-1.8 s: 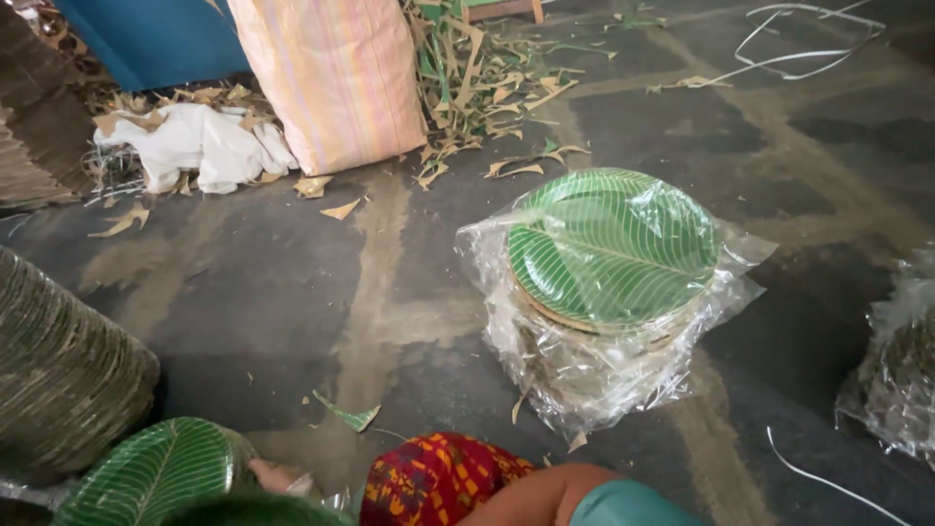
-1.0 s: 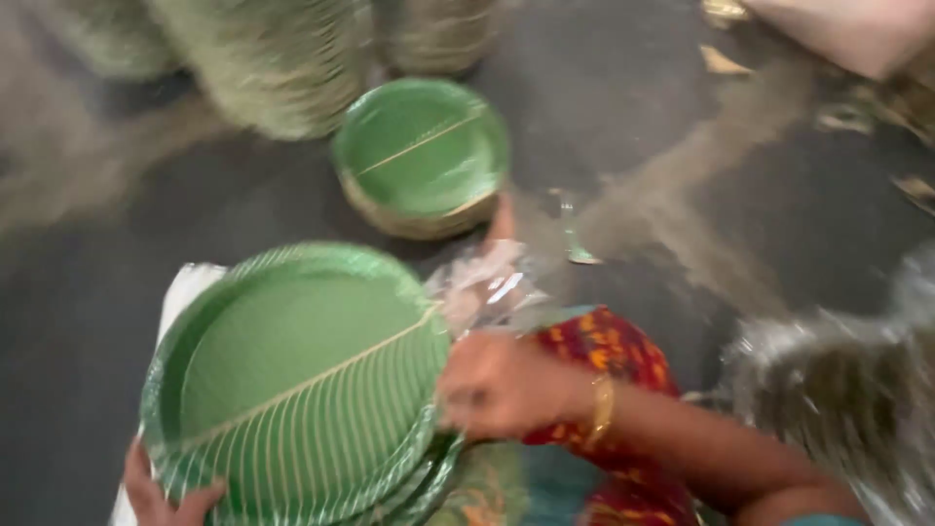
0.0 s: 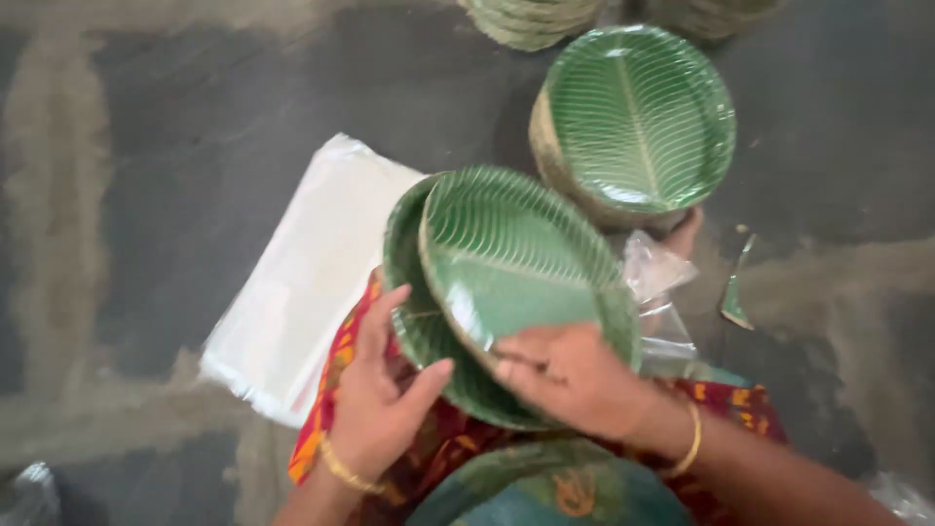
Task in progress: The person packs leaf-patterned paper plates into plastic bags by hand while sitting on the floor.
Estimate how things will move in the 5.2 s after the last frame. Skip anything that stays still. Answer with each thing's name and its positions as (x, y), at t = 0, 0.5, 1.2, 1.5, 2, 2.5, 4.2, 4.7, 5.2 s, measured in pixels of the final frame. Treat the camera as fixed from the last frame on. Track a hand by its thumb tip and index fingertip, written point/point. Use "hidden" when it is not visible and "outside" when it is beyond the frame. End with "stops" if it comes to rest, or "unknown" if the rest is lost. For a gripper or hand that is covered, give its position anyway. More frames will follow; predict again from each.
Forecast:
stack of green leaf-patterned plates: (475, 319) (492, 296) (478, 314) (470, 315) (473, 325) (511, 316) outside (772, 502) (842, 487)
green leaf-patterned plate: (526, 278) (681, 204) (801, 330) stops
green leaf-patterned plate: (640, 117) (640, 117) (634, 116) (622, 112) (559, 172) (515, 299) hidden hidden hidden
clear plastic bag: (657, 300) (657, 300) (657, 300) (657, 300) (657, 300) (657, 300) (657, 300) (657, 300) (621, 299)
left hand: (433, 371)/(389, 293) (422, 362)/(393, 286) (394, 356)/(373, 286) (387, 360)/(366, 291) (400, 375)/(374, 302) (423, 364)/(399, 290) unknown
right hand: (513, 355)/(505, 337) (760, 306)/(766, 277) (604, 200)/(605, 186) (594, 182)/(599, 177) (618, 246)/(625, 243) (540, 456)/(530, 412) (793, 506)/(847, 501) (767, 466)/(783, 457) (708, 406)/(727, 369)

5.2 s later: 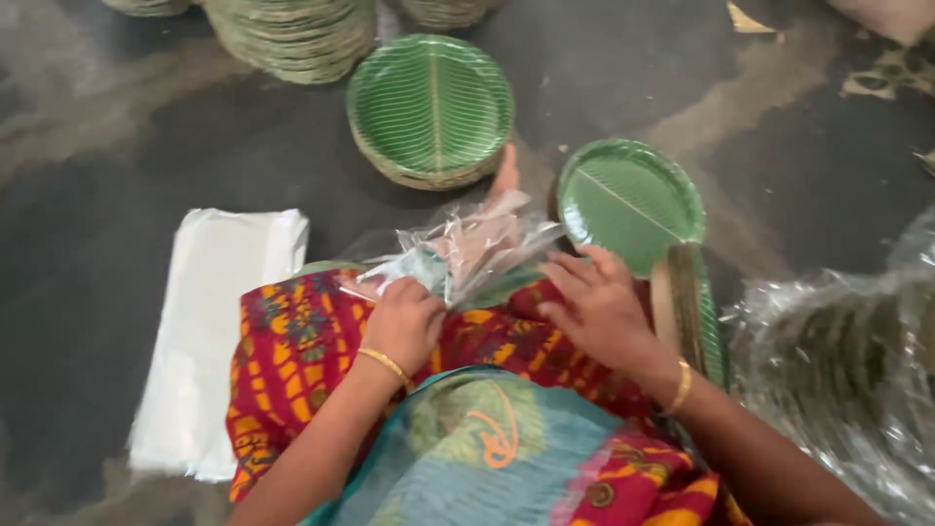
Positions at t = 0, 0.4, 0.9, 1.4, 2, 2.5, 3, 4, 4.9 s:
stack of green leaf-patterned plates: (684, 314) (684, 314) (684, 314) (684, 314) (684, 314) (684, 314) (684, 314) (682, 331) (500, 276)
clear plastic bag: (460, 251) (405, 310) (446, 303) (444, 308) (475, 312) (444, 262) (463, 185) (517, 255) (512, 242)
left hand: (438, 317)/(434, 312) (418, 389)/(403, 304) (422, 409)/(422, 374) (480, 355)/(477, 349) (465, 340)/(456, 331) (374, 162)/(364, 165) (319, 213)/(343, 162) (554, 358)/(590, 316) (381, 290)/(402, 263)
right hand: (545, 302)/(543, 265) (529, 317)/(519, 305) (585, 332)/(575, 322) (527, 349)/(523, 325) (485, 355)/(482, 330) (492, 353)/(474, 329) (575, 192)/(610, 178) (554, 245)/(564, 235) (634, 259)/(636, 262)

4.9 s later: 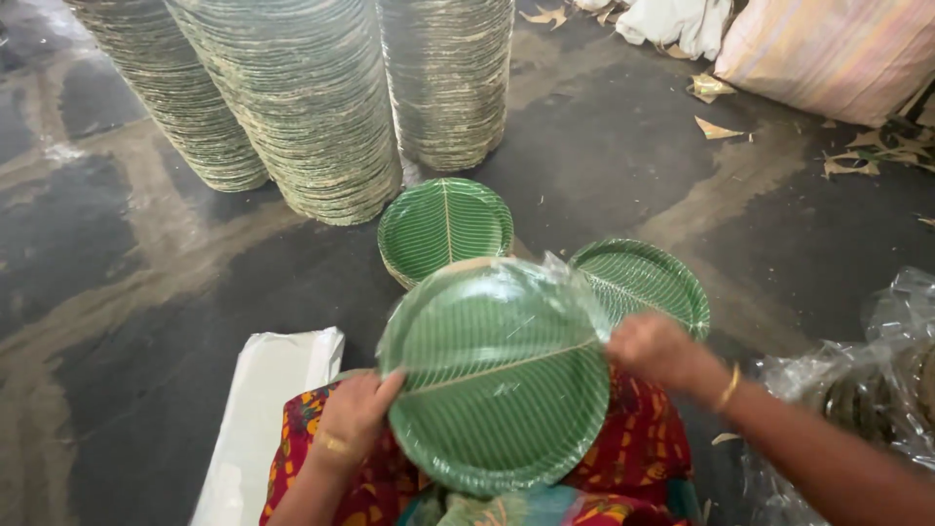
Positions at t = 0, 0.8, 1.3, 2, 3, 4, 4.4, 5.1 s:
stack of green leaf-patterned plates: (494, 377) (480, 463) (753, 240) (915, 372) hidden hidden hidden hidden
clear plastic bag: (500, 343) (455, 467) (713, 235) (893, 342) hidden hidden hidden hidden
small stack of green leaf-patterned plates: (446, 228) (446, 228) (446, 228) (446, 228) (446, 228) (446, 228) (446, 228) (421, 237)
left hand: (385, 401)/(401, 373) (299, 483)/(301, 446) (522, 264)/(536, 259) (519, 323)/(504, 307) (497, 288)/(502, 293) (434, 375)/(446, 398) (380, 393)/(382, 384) (413, 379)/(414, 374)
right hand: (619, 348)/(621, 350) (573, 513)/(555, 393) (779, 408)/(791, 372) (595, 381)/(602, 348) (536, 373)/(545, 365) (546, 367)/(552, 348) (465, 317)/(467, 310) (435, 300)/(435, 299)

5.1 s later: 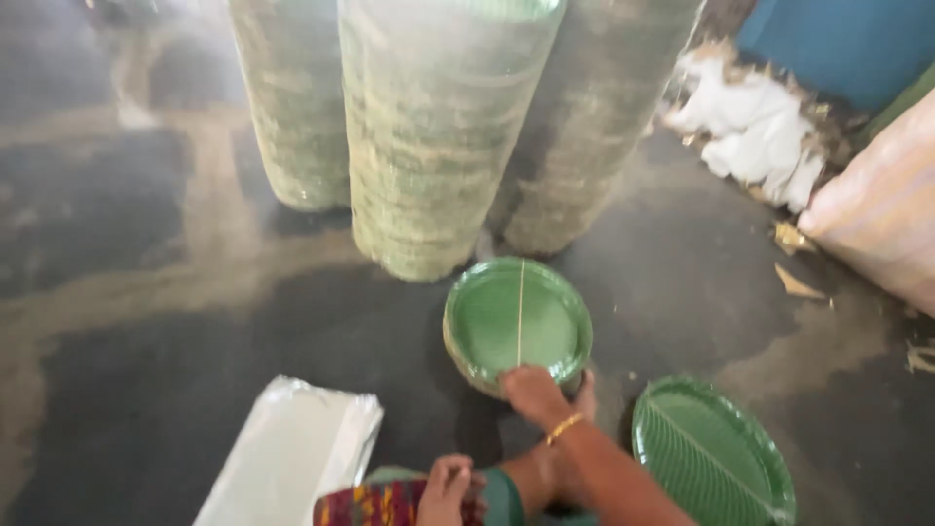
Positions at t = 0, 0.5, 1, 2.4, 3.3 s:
green leaf-patterned plate: (713, 456) (713, 456) (713, 456) (698, 435) hidden
small stack of green leaf-patterned plates: (519, 319) (526, 447) (576, 494) (538, 517) (501, 518)
green leaf-patterned plate: hidden (533, 335) (533, 335) (533, 335) (485, 316)
left hand: (466, 469)/(466, 463) (455, 464)/(439, 424) outside/(516, 455) outside/(433, 460) outside/(436, 470)
right hand: (510, 387)/(509, 385) (510, 504)/(508, 493) outside/(529, 488) (683, 468)/(672, 464) (472, 387)/(472, 375)

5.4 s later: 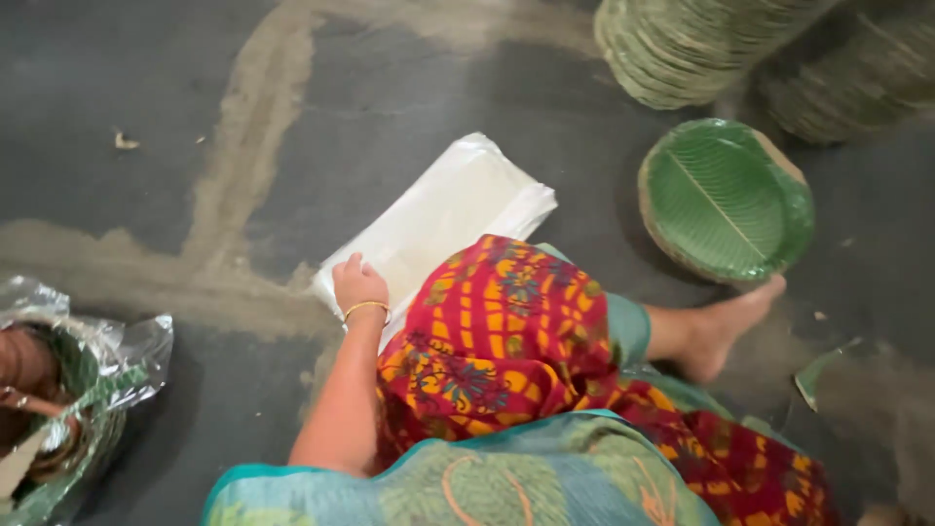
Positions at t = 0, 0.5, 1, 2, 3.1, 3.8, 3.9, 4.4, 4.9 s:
clear plastic bag: (435, 226) (437, 231) (435, 238) (568, 310) (554, 328) (554, 332) (553, 327) (555, 331) (548, 352)
left hand: (369, 263)/(363, 252) (369, 272)/(366, 273) (389, 264)/(373, 262) (619, 374)/(632, 312) (610, 341)/(606, 338) (608, 355)/(603, 346) (615, 363)/(605, 355) (606, 357)/(600, 348) (607, 339)/(597, 332)

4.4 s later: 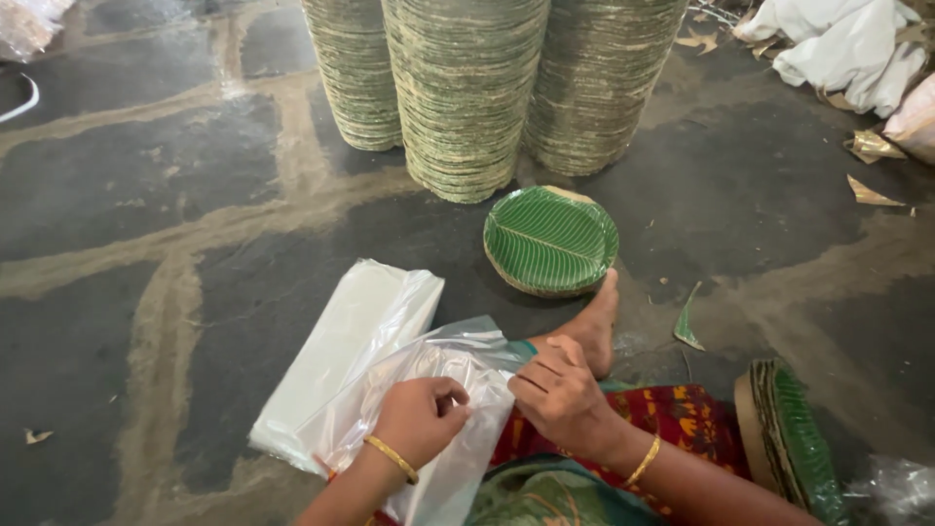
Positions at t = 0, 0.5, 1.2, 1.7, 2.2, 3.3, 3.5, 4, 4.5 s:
clear plastic bag: (424, 409) (424, 429) (422, 414) (449, 417) (458, 420) (464, 413) (464, 413) (487, 413) (536, 366)
left hand: (465, 407)/(461, 403) (451, 392)/(445, 391) (435, 350)/(433, 355) (500, 334)/(490, 330) (488, 354)/(478, 359) (490, 381)/(485, 375) (430, 315)/(427, 318) (493, 371)/(496, 348) (508, 356)/(492, 310)
right hand: (519, 394)/(512, 384) (525, 386)/(519, 372) (493, 418)/(489, 407) (495, 352)/(519, 289) (519, 368)/(518, 363) (497, 387)/(502, 379) (522, 441)/(515, 432) (534, 319)/(540, 299) (653, 342)/(661, 297)

